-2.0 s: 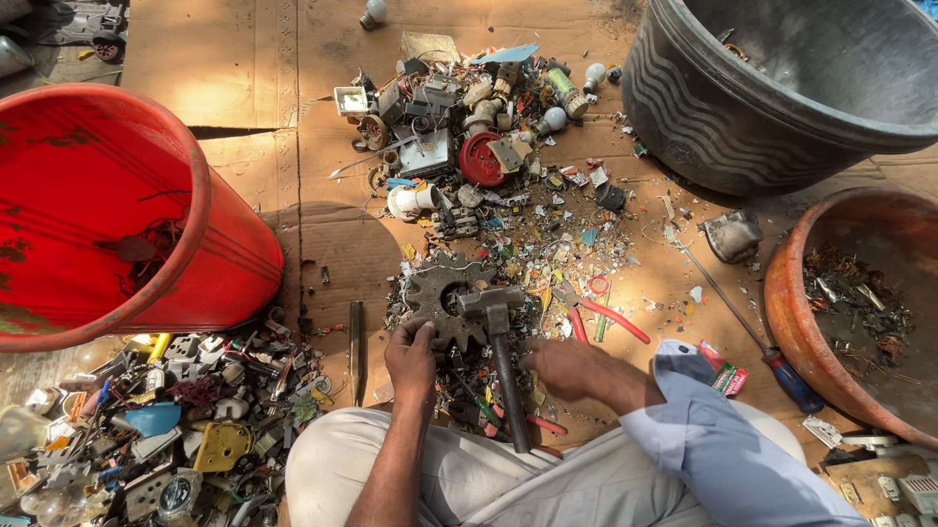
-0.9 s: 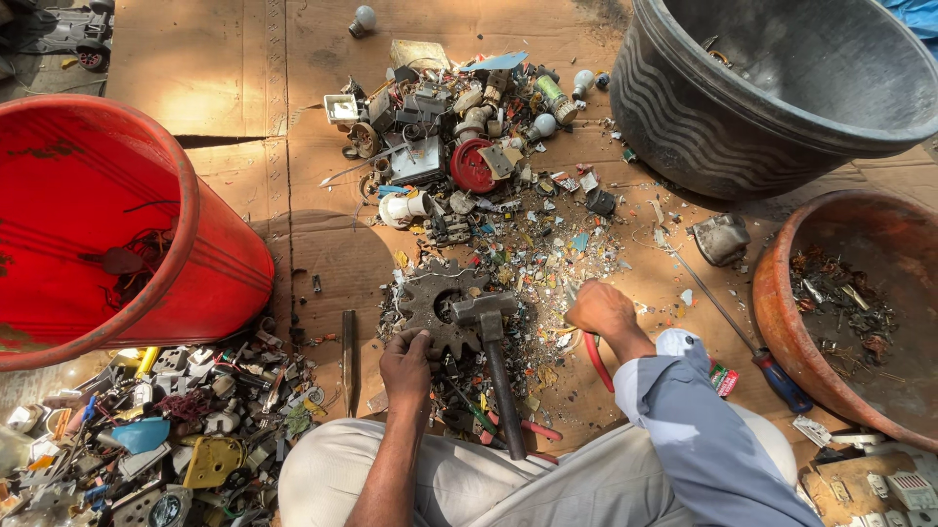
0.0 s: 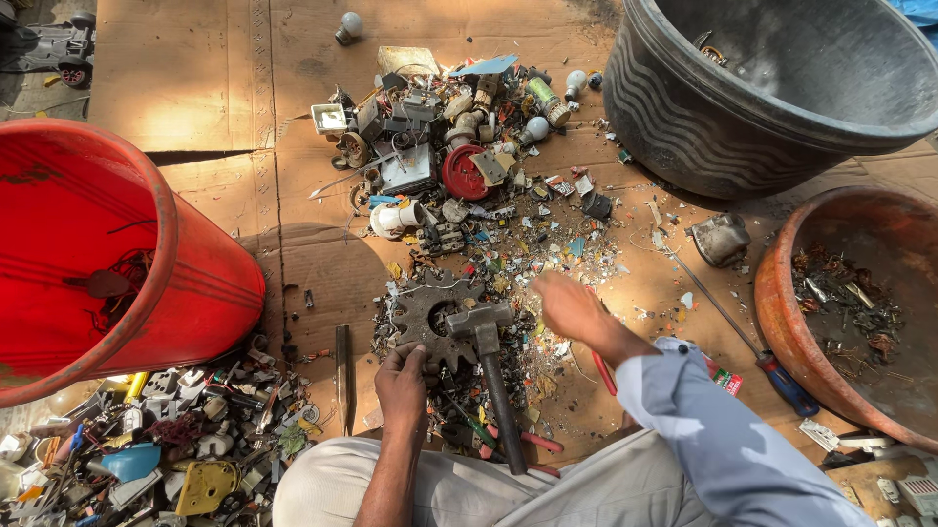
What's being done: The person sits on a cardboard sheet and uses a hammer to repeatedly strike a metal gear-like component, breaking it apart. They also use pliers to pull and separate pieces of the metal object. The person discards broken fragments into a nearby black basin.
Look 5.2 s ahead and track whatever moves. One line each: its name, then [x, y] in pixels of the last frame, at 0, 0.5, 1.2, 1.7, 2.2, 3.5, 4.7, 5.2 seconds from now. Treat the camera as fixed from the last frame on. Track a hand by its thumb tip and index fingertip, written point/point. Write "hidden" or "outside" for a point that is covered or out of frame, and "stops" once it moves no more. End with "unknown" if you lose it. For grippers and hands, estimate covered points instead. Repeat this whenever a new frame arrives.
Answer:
left hand: [420, 349]/[424, 347] [420, 349]/[425, 347] [420, 348]/[425, 348] [422, 349]/[426, 347] [423, 346]/[428, 344] [349, 361]/[357, 355] [397, 357]/[402, 350] [502, 399]/[500, 388]
right hand: [554, 304]/[534, 289] [547, 281]/[552, 281] [540, 280]/[527, 270] [562, 287]/[564, 286] [559, 301]/[563, 298] [437, 419]/[429, 407] [697, 339]/[689, 328] [504, 379]/[498, 354]

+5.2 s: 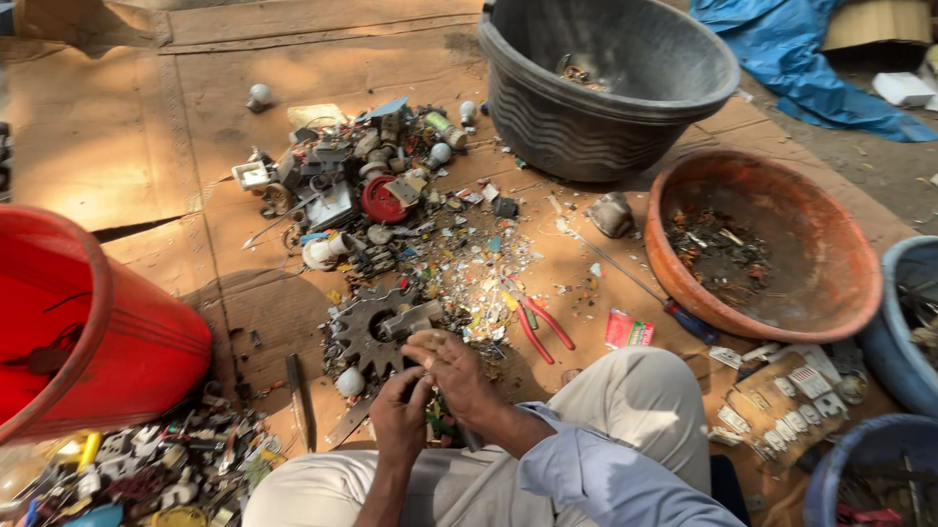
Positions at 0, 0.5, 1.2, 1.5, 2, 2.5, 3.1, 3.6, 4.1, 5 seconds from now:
metal hammer with dark handle: [419, 325] [431, 356] [399, 360] [389, 360] [395, 346] [404, 344] [390, 364] [390, 358] [391, 362] [392, 347]
left hand: [428, 378]/[427, 370] [359, 371]/[357, 370] [359, 375]/[351, 370] [357, 374]/[352, 371] [355, 377]/[350, 373] [354, 377]/[350, 373] [354, 378]/[351, 375] [349, 375]/[347, 375] stops
right hand: [425, 359]/[417, 340] [431, 381]/[441, 361] [404, 390]/[415, 361] [397, 392]/[405, 362] [403, 379]/[413, 351] [408, 385]/[415, 361] [404, 388]/[411, 354] [397, 387]/[406, 355] [394, 388]/[402, 355] [399, 380]/[407, 354]

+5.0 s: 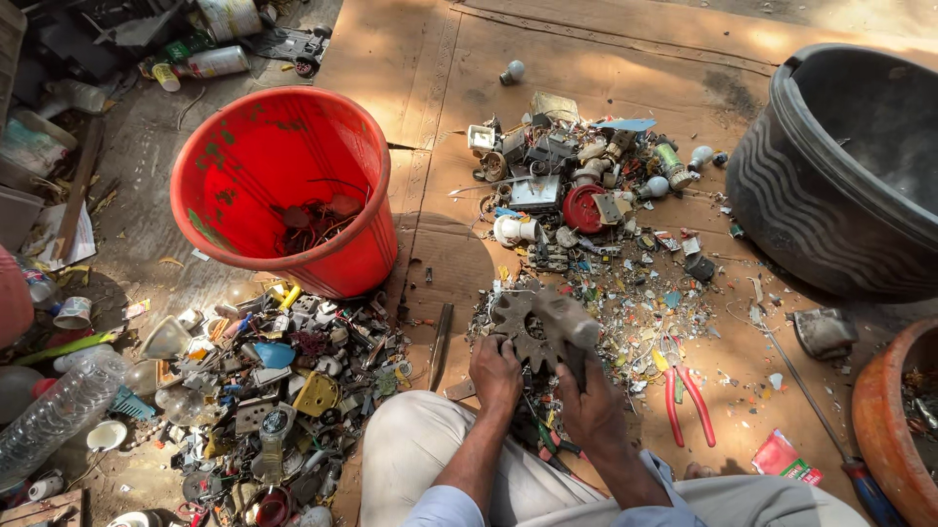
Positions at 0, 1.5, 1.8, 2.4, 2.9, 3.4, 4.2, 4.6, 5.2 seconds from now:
metal hammer with dark handle: [573, 340] [553, 352] [551, 350] [565, 385] [565, 394] stops
red-handled pliers: [683, 388] [683, 388] [683, 388] [683, 388] [671, 376] [586, 419] [543, 413] [537, 410] [534, 414]
left hand: [508, 341]/[505, 341] [510, 347]/[507, 343] [511, 346]/[506, 343] [508, 342]/[506, 338] [518, 353]/[513, 340] [509, 350]/[510, 339] [508, 354]/[506, 350] [500, 343]/[522, 346] [484, 340]/[510, 345]
right hand: [562, 371]/[576, 352] [550, 382]/[571, 355] [551, 385]/[568, 358] [551, 396]/[560, 401] [663, 380]/[688, 397] [595, 446]/[584, 416] [543, 452]/[535, 436] [538, 448]/[541, 437] [528, 452]/[519, 435]

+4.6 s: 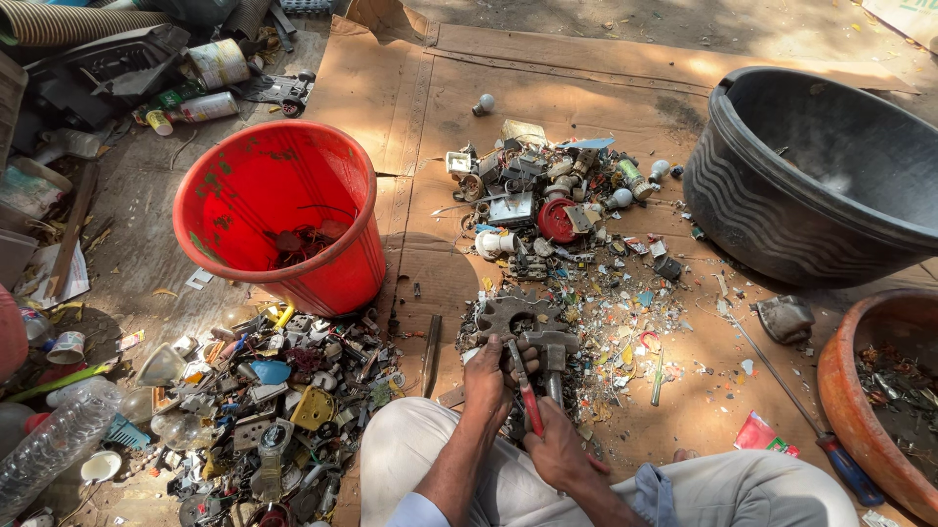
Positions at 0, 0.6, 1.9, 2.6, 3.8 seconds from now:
red-handled pliers: [529, 398] [526, 402] [636, 375] [633, 381] [573, 391]
left hand: [491, 337]/[512, 339] [476, 336]/[500, 339] [768, 293]/[781, 311] [455, 318]/[463, 334] [466, 306]/[455, 301]
right hand: [533, 435]/[535, 424] [522, 440]/[513, 425] [612, 408]/[614, 399] [607, 387]/[603, 394] [548, 280]/[539, 260]

